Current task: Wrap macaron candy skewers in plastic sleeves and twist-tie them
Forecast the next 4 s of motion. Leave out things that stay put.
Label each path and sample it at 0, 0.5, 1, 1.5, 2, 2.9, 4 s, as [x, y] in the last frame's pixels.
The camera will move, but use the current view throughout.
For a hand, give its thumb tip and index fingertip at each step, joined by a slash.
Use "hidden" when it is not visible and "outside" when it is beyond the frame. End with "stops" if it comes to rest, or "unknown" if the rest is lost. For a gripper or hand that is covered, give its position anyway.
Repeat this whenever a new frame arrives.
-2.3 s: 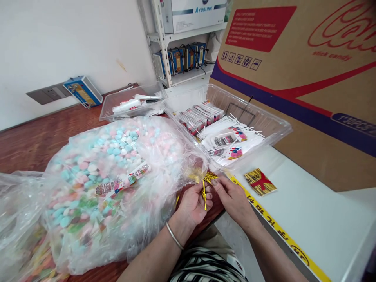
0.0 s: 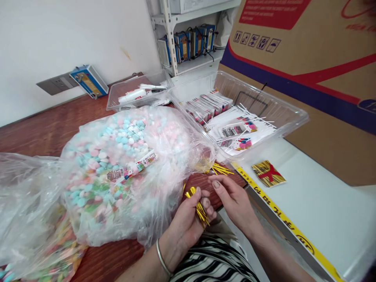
bunch of gold twist ties: [199, 208] [194, 202] [198, 196] [203, 203] [204, 201] hidden [200, 194]
left hand: [201, 188]/[208, 195] [196, 184]/[200, 194] [209, 194]/[208, 203] [210, 204]/[212, 204] [202, 200]/[206, 207] [200, 193]/[204, 196] [198, 180]/[200, 176]
right hand: [215, 184]/[208, 186] [202, 227]/[208, 245] [209, 199]/[208, 191] [206, 195]/[210, 200] [207, 199]/[200, 190] [203, 192]/[201, 195] [221, 173]/[222, 167]

